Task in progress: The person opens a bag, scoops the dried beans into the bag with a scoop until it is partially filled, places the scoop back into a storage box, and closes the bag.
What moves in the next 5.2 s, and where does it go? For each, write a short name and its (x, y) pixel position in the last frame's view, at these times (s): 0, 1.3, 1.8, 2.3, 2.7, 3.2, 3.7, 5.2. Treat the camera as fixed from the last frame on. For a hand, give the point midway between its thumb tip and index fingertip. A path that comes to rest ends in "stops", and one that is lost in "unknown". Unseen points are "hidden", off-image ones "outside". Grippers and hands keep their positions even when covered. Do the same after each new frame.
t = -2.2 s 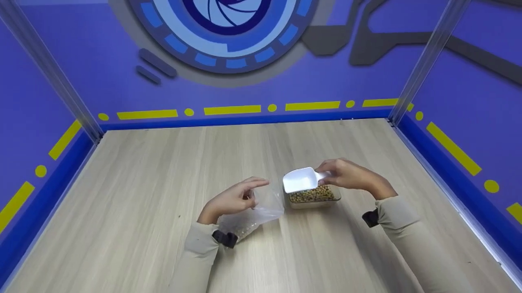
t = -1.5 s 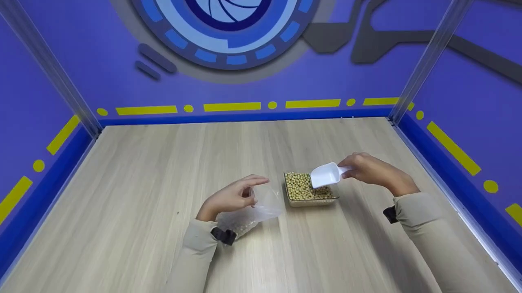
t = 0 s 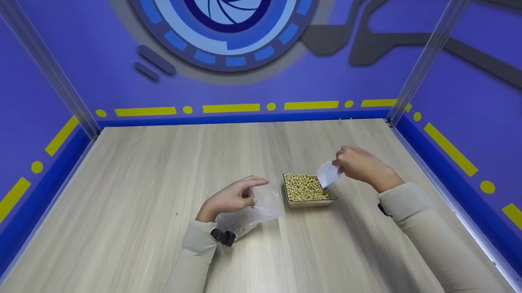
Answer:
white plastic scoop: (328, 173) (322, 179) (320, 180) (317, 181) (313, 183) stops
right hand: (341, 171) (332, 179) (330, 179) (328, 180) (323, 184) (320, 186) (320, 188) (320, 183)

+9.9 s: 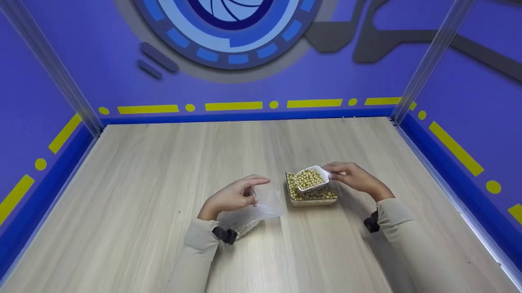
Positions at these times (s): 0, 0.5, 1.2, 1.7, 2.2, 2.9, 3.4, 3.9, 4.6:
white plastic scoop: (312, 177) (304, 179) (292, 185) (285, 187) stops
right hand: (325, 177) (318, 177) (305, 181) (299, 183) stops

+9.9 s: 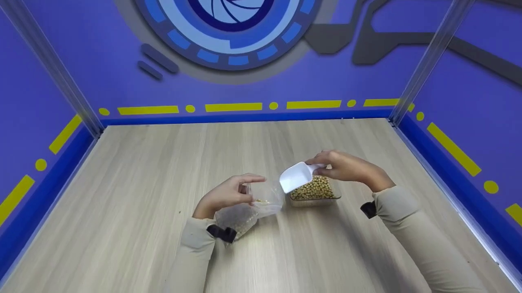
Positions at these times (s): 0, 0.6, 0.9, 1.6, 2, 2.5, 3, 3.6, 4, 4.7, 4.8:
white plastic scoop: (298, 176) (321, 172) (328, 172) (332, 177) (333, 180) (332, 183) (330, 185) (327, 185) (325, 185) (321, 186) (320, 186)
right hand: (313, 173) (335, 169) (342, 170) (345, 174) (346, 177) (342, 180) (341, 184) (340, 186) (337, 184) (333, 184) (333, 183)

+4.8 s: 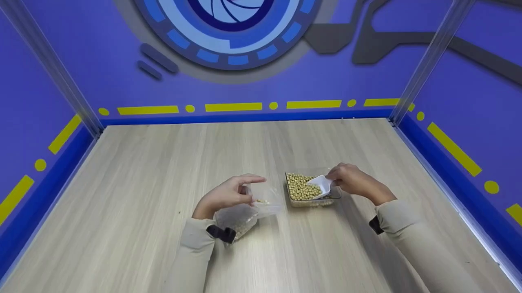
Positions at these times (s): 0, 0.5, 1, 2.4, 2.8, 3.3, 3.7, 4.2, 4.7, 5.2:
white plastic scoop: (321, 186) (317, 186) (312, 186) (310, 185) (311, 184) (312, 184) (312, 184) (311, 184) (311, 183) (312, 180)

